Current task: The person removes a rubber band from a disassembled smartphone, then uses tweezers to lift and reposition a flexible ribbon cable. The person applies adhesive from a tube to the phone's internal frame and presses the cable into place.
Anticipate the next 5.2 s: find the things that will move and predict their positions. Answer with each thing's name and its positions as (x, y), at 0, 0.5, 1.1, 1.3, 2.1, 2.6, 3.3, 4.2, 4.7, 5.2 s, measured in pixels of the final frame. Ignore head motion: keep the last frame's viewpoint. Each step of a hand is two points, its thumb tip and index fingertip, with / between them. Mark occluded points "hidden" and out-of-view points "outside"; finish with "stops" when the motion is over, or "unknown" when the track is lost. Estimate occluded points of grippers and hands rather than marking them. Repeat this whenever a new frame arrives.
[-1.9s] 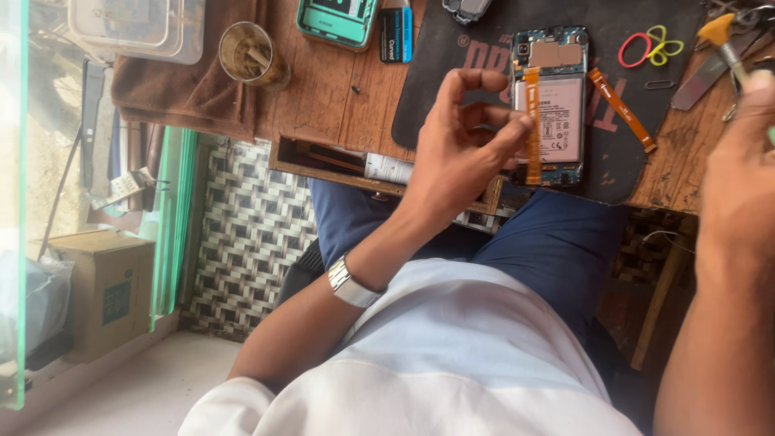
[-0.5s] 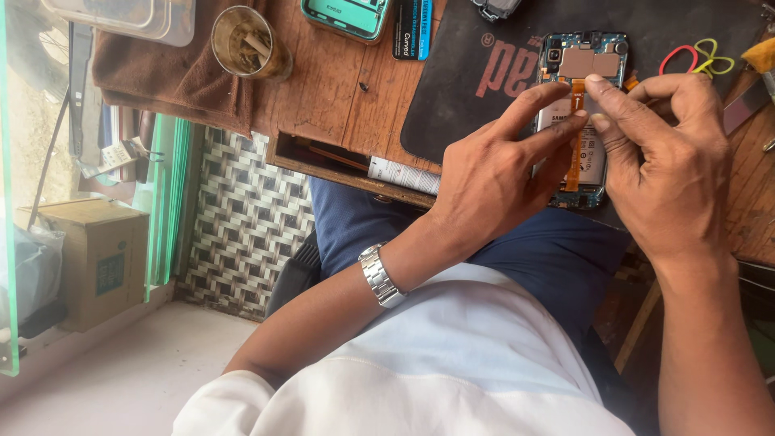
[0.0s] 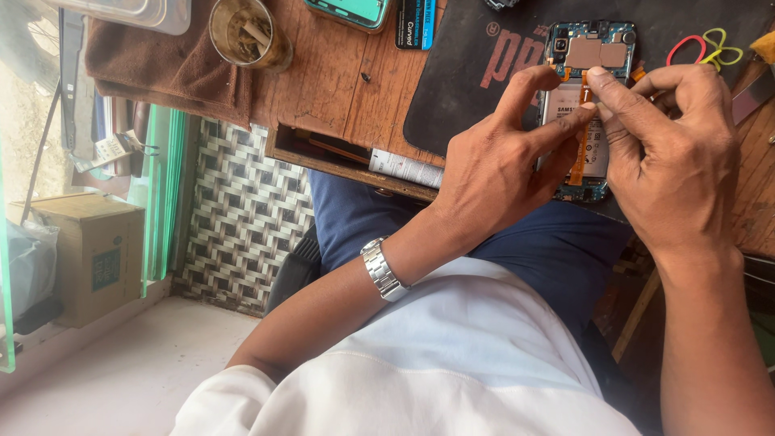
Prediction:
left hand: (568, 150)/(593, 108) (569, 149)/(591, 107) (569, 145)/(587, 106) (567, 144)/(584, 107) (565, 142)/(581, 107) (568, 139)/(585, 104) (564, 136)/(577, 102) (566, 136)/(581, 101) (569, 134)/(581, 100) (586, 146)/(576, 102)
right hand: (604, 114)/(598, 84) (604, 113)/(594, 86) (613, 120)/(593, 93) (623, 134)/(600, 102) (604, 114)/(593, 90) (604, 106)/(597, 89) (568, 54)/(574, 42) (574, 54)/(580, 46) (570, 50)/(575, 41) (606, 95)/(622, 79)

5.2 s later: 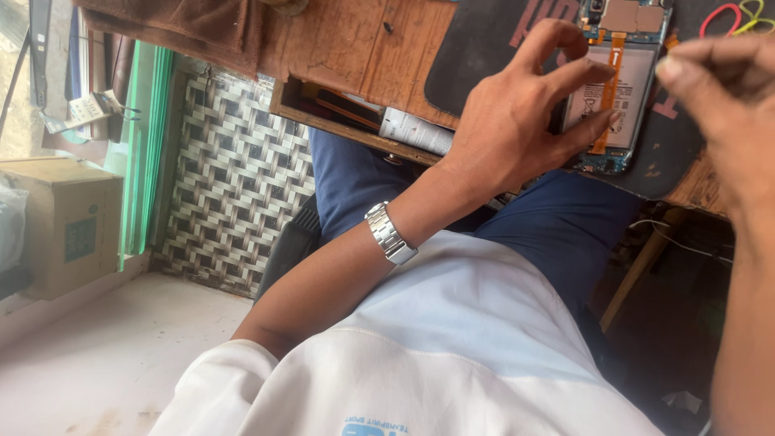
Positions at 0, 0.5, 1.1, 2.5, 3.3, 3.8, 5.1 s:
orange flex ribbon cable: (609, 93) (611, 95) (613, 97) (614, 97) (669, 86) (642, 50) hidden
left hand: (624, 108)/(618, 60) (617, 110)/(620, 60) (617, 111)/(628, 57) (605, 122)/(644, 61) (597, 106)/(647, 33) (606, 106)/(668, 76) (610, 92)/(664, 43)
right hand: (651, 53)/(668, 37) (595, 177)/(613, 159) (594, 168)/(603, 164) (617, 161)/(622, 144) (662, 100)/(676, 100) (724, 61)/(727, 67) outside

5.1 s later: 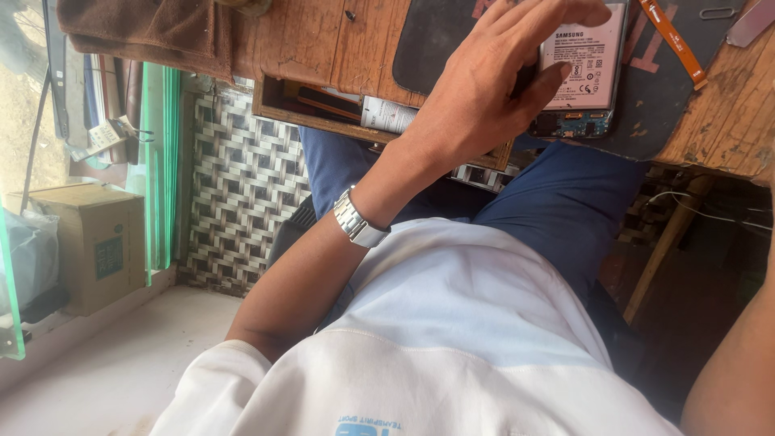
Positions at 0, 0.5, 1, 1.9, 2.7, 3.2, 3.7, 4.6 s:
orange flex ribbon cable: hidden (590, 7) (617, 14) (586, 50) stops
left hand: (571, 57)/outside (559, 111)/(616, 20) (558, 140)/(616, 16) (551, 138)/(581, 91) (555, 147)/(572, 122) (554, 146)/(574, 124) outside (401, 10)/outside
right hand: (765, 41)/(756, 47) (763, 77)/(742, 82) (711, 106)/(685, 115) (682, 90)/(660, 108) (669, 93)/(655, 104) unknown

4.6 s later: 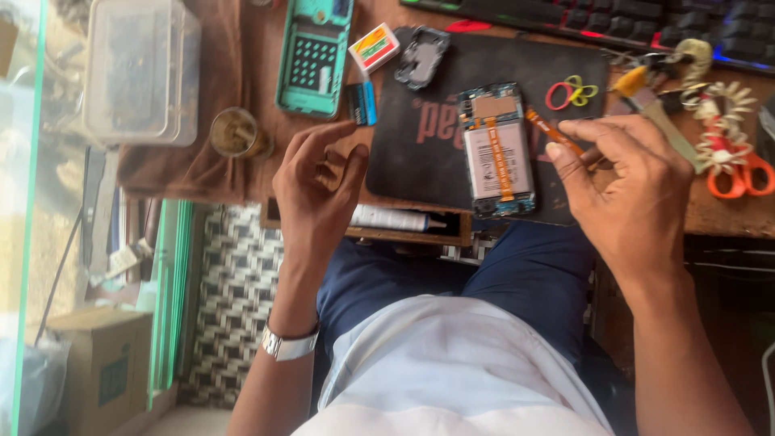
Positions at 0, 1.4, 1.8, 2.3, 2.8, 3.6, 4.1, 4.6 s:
blue and white adhesive tube: (387, 219) (387, 219) (387, 219) (387, 219) (431, 249) (537, 252) (642, 216) (647, 212)
white tube cap: (437, 224) (437, 224) (437, 224) (437, 224) (455, 254) (531, 253) (658, 174) (686, 168)
wooden drawer: (367, 224) (371, 228) (366, 240) (374, 238) stops
left hand: (364, 152)/(353, 125) (403, 245)/(404, 234) (393, 272)/(394, 263) (391, 262)/(416, 226) (403, 255)/(418, 234) (521, 286)/(521, 240) (521, 223)/(537, 173) (514, 203)/(519, 188)
right hand: (556, 148)/(571, 126) (476, 315)/(475, 298) (480, 315)/(477, 301) (488, 303)/(488, 290) (485, 300)/(482, 289) (495, 302)/(501, 239) (593, 250)/(611, 223) (594, 236)/(612, 227)

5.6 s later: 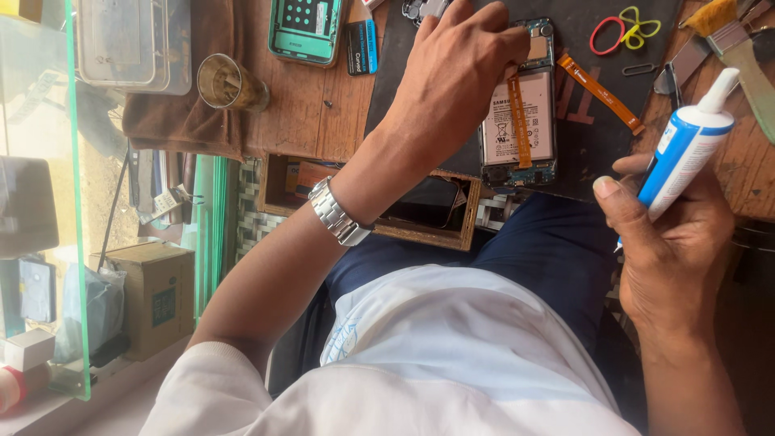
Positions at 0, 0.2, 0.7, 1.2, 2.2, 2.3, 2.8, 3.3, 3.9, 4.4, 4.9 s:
blue and white adhesive tube: (678, 160) (675, 160) (671, 164) (671, 170) (668, 167) (668, 168) (680, 165) (590, 47) (544, 44) (559, 43) (548, 48)
white tube cap: (721, 88) (717, 88) (710, 95) (711, 102) (704, 98) (704, 99) (723, 96) hidden hidden hidden hidden
left hand: (513, 61)/(519, 53) (507, 65)/(525, 50) (508, 72)/(512, 54) (517, 56)/(512, 58) (497, 83)/(508, 61) (503, 72)/(509, 54) (490, 55)/(492, 54) (502, 105)/(484, 51) (513, 102)/(477, 43) (509, 107)/(478, 47) (510, 106)/(480, 51)
right hand: (602, 191)/(630, 170) (599, 189)/(625, 171) (596, 193)/(624, 175) (597, 197)/(627, 176) (592, 196)/(620, 178) (592, 197)/(620, 179) (606, 193)/(627, 168) (541, 65)/(557, 55) (525, 68)/(532, 55) (537, 69)/(529, 63) (523, 74)/(523, 57)

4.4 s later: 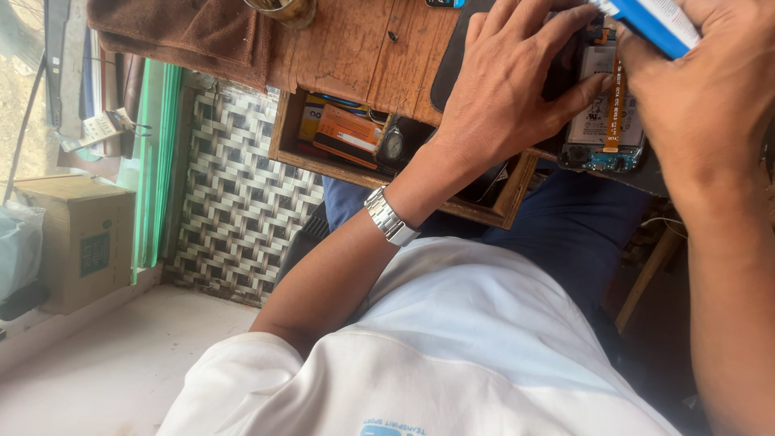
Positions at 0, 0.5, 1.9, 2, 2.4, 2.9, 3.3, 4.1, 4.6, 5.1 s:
orange flex ribbon cable: (615, 99) (615, 99) hidden hidden (661, 54) stops
blue and white adhesive tube: (651, 21) (640, 23) (768, 96) (769, 115) (726, 172) (627, 225) (620, 212) (712, 207) (699, 210) (692, 199)
white tube cap: hidden hidden hidden hidden (736, 101) (632, 163) (599, 154) hidden hidden hidden
right hand: (641, 45)/(634, 35) (630, 47)/(636, 27) (717, 90)/(713, 92) (728, 122)/(722, 115) (702, 198)/(715, 184) (617, 244)/(612, 216) (594, 231)/(620, 195) (675, 216)/(721, 202) (681, 219)/(701, 206) (683, 218)/(688, 209)

